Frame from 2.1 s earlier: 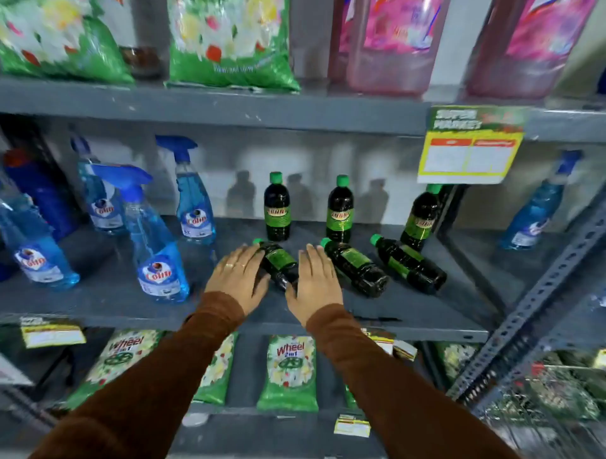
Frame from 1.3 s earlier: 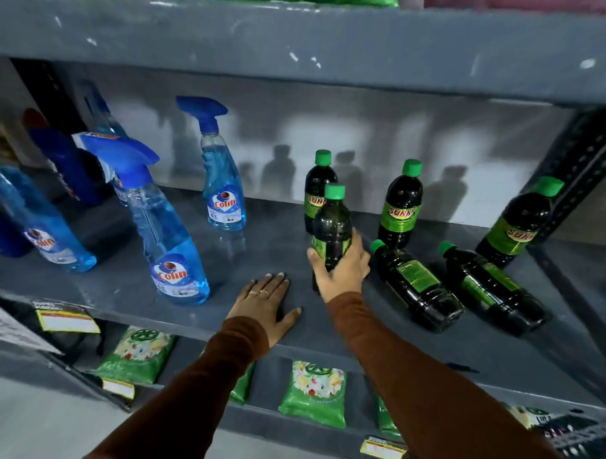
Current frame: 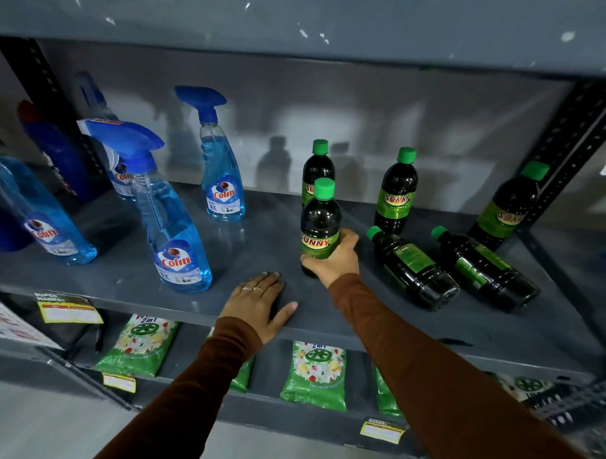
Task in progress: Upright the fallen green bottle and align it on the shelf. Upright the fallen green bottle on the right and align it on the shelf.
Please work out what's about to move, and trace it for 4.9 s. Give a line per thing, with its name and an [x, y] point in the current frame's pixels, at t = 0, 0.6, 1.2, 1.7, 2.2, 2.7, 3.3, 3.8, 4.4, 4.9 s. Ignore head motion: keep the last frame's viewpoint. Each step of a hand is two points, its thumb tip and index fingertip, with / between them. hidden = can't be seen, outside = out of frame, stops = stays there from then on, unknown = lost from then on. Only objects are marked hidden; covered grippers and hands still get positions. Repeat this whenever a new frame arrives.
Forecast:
dark Sunny bottle with green cap: [320, 229] [314, 264] [313, 275] stops
dark Sunny bottle with green cap: [414, 268] [414, 268] [414, 268] [403, 236] [417, 248] [419, 252] [429, 280] [431, 290] stops
dark Sunny bottle with green cap: [485, 268] [485, 268] [485, 268] [485, 268] [485, 268] [485, 268] [485, 268] [485, 268] [481, 265] [507, 253]
left hand: [295, 307]/[280, 280] [291, 337]/[282, 283] [299, 345]/[283, 282] [306, 342]/[281, 283] [305, 342]/[280, 283] [304, 340]/[280, 282] [306, 340]/[277, 288] [306, 334]/[279, 287] [321, 342]/[274, 289] [322, 342]/[274, 291]
right hand: [301, 260]/[331, 237] [297, 302]/[323, 270] [338, 307]/[344, 264] [393, 264]/[430, 241] [390, 283]/[427, 260] [380, 279]/[436, 254] [392, 312]/[427, 285] [419, 343]/[441, 298] [482, 287]/[506, 266] [482, 285]/[522, 278]

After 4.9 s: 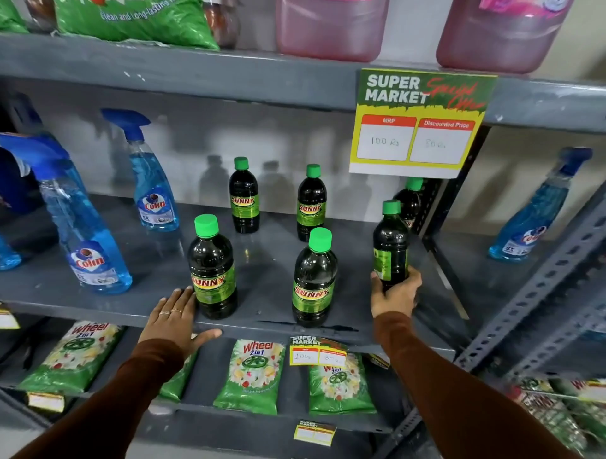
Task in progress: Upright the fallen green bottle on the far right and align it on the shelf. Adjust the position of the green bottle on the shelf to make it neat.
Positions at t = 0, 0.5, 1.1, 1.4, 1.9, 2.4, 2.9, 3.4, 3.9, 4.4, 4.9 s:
dark Sunny bottle with green cap: [390, 249] [404, 259] [404, 255] [403, 253] [412, 278] [413, 288] stops
left hand: [220, 328]/[193, 290] [219, 327]/[193, 288] [220, 327]/[194, 289] [220, 327]/[194, 288] [219, 329]/[195, 288] [215, 313]/[196, 291] [179, 281]/[210, 288] [175, 286]/[207, 293] [265, 304]/[281, 304] [266, 292]/[295, 300] [346, 325]/[348, 329]
right hand: [373, 277]/[405, 270] [367, 275]/[418, 274] [373, 279]/[426, 272] [376, 276]/[423, 273] [385, 310]/[425, 294] [389, 336]/[432, 316] [228, 315]/[245, 298] [229, 304]/[235, 297] [343, 293]/[343, 293] [338, 290]/[328, 299] [427, 323]/[406, 328]

